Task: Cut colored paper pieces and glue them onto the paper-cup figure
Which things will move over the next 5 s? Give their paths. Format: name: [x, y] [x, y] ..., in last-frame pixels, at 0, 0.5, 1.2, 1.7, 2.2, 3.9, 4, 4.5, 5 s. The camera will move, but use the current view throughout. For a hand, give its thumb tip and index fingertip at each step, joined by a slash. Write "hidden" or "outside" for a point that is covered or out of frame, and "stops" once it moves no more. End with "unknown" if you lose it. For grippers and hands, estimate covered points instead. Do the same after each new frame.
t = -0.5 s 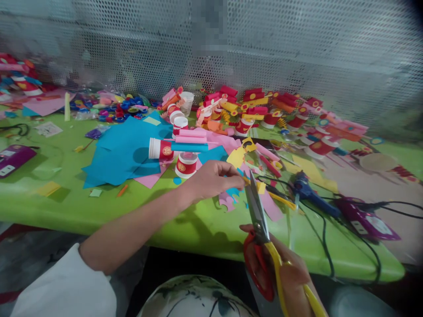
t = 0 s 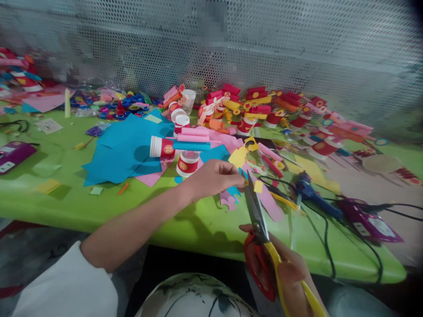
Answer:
scissors with red and yellow handles: [264, 241] [262, 240] [262, 235] [266, 197] [271, 196] hidden [256, 222] [248, 214] [247, 211]
small yellow paper piece: [245, 182] [241, 180] [236, 179] [235, 197] [245, 193] [236, 171] [235, 169] [239, 166] [240, 165]
yellow square paper offcut: [258, 187] [255, 184] [248, 182] [278, 153] [296, 160] hidden [233, 163] [234, 160] [236, 161]
left hand: [247, 183]/[237, 188] [245, 180]/[238, 187] [240, 178]/[232, 184] [238, 203]/[229, 201] [246, 201]/[230, 200] [239, 170]/[230, 172] [239, 169]/[230, 171] [247, 168]/[232, 169] [249, 166]/[235, 171]
right hand: [300, 268]/[241, 228] [288, 263]/[239, 227] [294, 247]/[241, 227] [234, 198]/[241, 188] [244, 184]/[247, 183] unknown

